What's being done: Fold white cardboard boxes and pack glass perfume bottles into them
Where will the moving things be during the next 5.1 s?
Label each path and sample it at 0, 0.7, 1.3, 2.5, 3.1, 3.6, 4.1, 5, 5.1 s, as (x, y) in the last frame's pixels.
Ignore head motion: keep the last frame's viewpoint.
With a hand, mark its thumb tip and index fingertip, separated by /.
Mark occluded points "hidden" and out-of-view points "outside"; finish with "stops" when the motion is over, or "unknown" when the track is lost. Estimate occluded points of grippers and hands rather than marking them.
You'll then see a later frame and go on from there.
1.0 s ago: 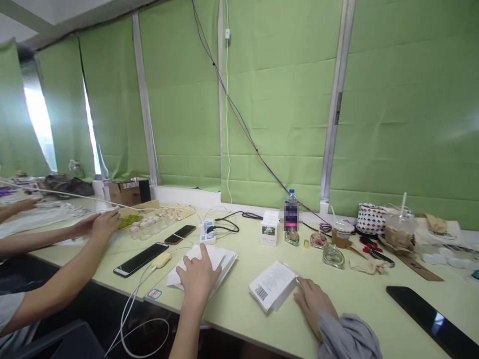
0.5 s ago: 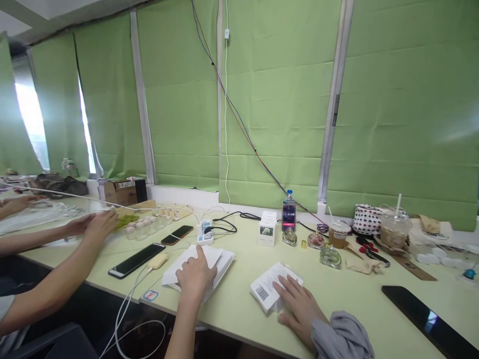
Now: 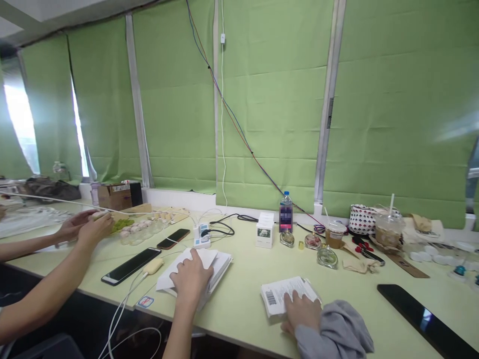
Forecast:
white printed perfume carton: (287, 295) (305, 298) (303, 299) (304, 310) (323, 302) (268, 266) (269, 266) (282, 267) (282, 266)
plain white cardboard insert: (201, 264) (272, 293) (270, 283) (291, 288) (336, 258) (315, 275) (312, 288) (306, 298) (306, 298)
left hand: (207, 266)/(194, 254) (262, 314)/(260, 273) (268, 299)/(257, 267) (281, 303)/(281, 266) (327, 339)/(305, 271) (253, 262)/(273, 265) (253, 260)/(280, 264) (280, 283)/(277, 257) (287, 299)/(277, 258)
right hand: (291, 325)/(283, 297) (308, 315)/(304, 290) (307, 300)/(299, 281) (297, 274)/(286, 277) (355, 253)/(352, 245) (333, 271)/(327, 252) (318, 272)/(312, 257) (299, 279)/(290, 254) (301, 276)/(292, 251)

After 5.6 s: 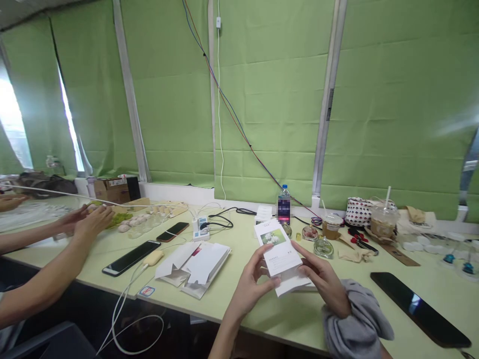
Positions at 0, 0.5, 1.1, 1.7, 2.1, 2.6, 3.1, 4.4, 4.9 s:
white printed perfume carton: (279, 256) (277, 254) (277, 248) (276, 250) (276, 249) (276, 247) (271, 248) (277, 279) (274, 277)
left hand: (280, 279)/(272, 246) (277, 278)/(268, 245) (278, 278)/(271, 246) (285, 289)/(271, 244) (283, 282)/(270, 243) (281, 275)/(272, 244) (266, 258)/(248, 237) (268, 296)/(272, 268) (271, 291)/(261, 259)
right hand: (299, 263)/(290, 241) (314, 276)/(292, 245) (300, 264)/(293, 242) (296, 265)/(289, 247) (294, 270)/(288, 249) (297, 267)/(290, 255) (291, 271)/(283, 260) (291, 265)/(280, 260) (292, 273)/(281, 262)

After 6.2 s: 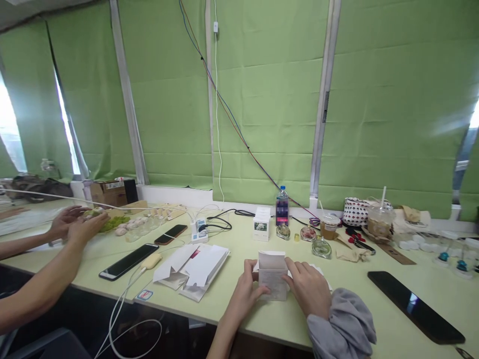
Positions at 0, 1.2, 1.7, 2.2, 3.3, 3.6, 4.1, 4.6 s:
white printed perfume carton: (272, 276) (272, 274) (273, 278) (272, 277) (272, 277) (272, 277) (272, 277) (276, 287)
plain white cardboard insert: (316, 273) (316, 273) (301, 278) (310, 255) (299, 298) (280, 275) (297, 256) (302, 260)
left hand: (269, 288)/(261, 269) (267, 287)/(259, 262) (269, 289)/(250, 252) (266, 285)/(258, 266) (290, 311)/(269, 249) (281, 287)/(257, 247) (260, 272)/(248, 246) (273, 288)/(271, 258)
right hand: (289, 274)/(286, 263) (288, 278)/(279, 254) (311, 281)/(301, 258) (313, 266)/(312, 243) (309, 255)/(281, 265) (307, 251)/(288, 244) (312, 251)/(310, 239) (317, 261)/(312, 248)

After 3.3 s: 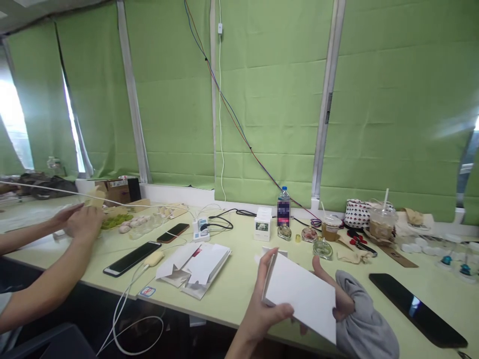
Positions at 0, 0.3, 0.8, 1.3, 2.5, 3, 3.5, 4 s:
white printed perfume carton: (275, 254) (275, 254) (275, 254) (277, 286) (286, 298) (285, 285) (277, 277) (276, 274)
plain white cardboard insert: (301, 295) (282, 272) (300, 255) (305, 259) (291, 278) (283, 273) (276, 273) (274, 270)
left hand: (292, 309)/(271, 248) (282, 285)/(258, 246) (262, 270)/(250, 245) (274, 287)/(272, 257) (278, 295)/(287, 262) (278, 292)/(279, 259) (270, 280)/(268, 255) (268, 281)/(267, 253)
right hand: (310, 254)/(282, 264) (308, 251)/(290, 244) (313, 251)/(312, 239) (319, 261)/(314, 248) (305, 284)/(284, 257) (298, 277)/(287, 277) (282, 286)/(268, 262) (290, 287)/(270, 261)

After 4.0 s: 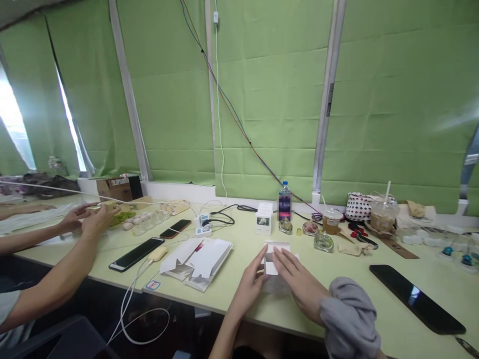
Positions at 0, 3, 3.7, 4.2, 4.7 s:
white printed perfume carton: (277, 267) (266, 262) stops
round greenish glass perfume bottle: (323, 241) (316, 286) stops
silver perfume spray cap: hidden hidden (340, 278) (328, 270) (314, 273)
left hand: (269, 274)/(267, 247) (310, 292)/(317, 269) (310, 287)/(314, 264) (308, 291)/(317, 270) (309, 291)/(319, 270)

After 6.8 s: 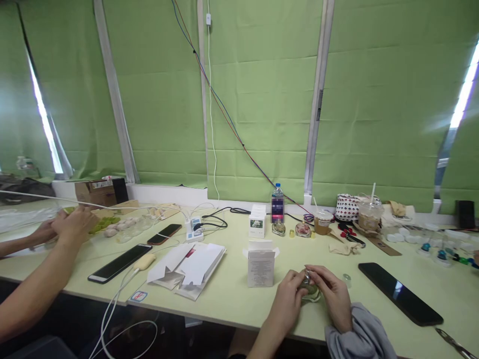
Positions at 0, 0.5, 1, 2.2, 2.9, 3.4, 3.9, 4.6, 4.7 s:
white printed perfume carton: (260, 265) (260, 265) (260, 265) (260, 265) (260, 265) (260, 265) (260, 265) (269, 272) (272, 272)
round greenish glass perfume bottle: (311, 289) (311, 289) (310, 289) (310, 288) (309, 288) (310, 288) (305, 290) (311, 258) (313, 257)
silver perfume spray cap: (308, 278) (307, 278) (307, 278) (309, 263) (306, 271) hidden hidden (323, 246) (326, 244)
left hand: (303, 293)/(313, 271) (303, 292)/(313, 269) (302, 291)/(313, 270) (303, 294)/(311, 272) (302, 295)/(306, 272) (302, 298)/(310, 275) (284, 292)/(291, 279) (263, 273)/(262, 254) (265, 277)/(265, 257)
right hand: (310, 273)/(306, 270) (310, 274)/(306, 272) (310, 273)/(306, 272) (315, 263)/(307, 257) (314, 273)/(303, 270) (314, 275)/(305, 279) (309, 292)/(293, 270) (317, 248)/(316, 237) (319, 245)/(317, 237)

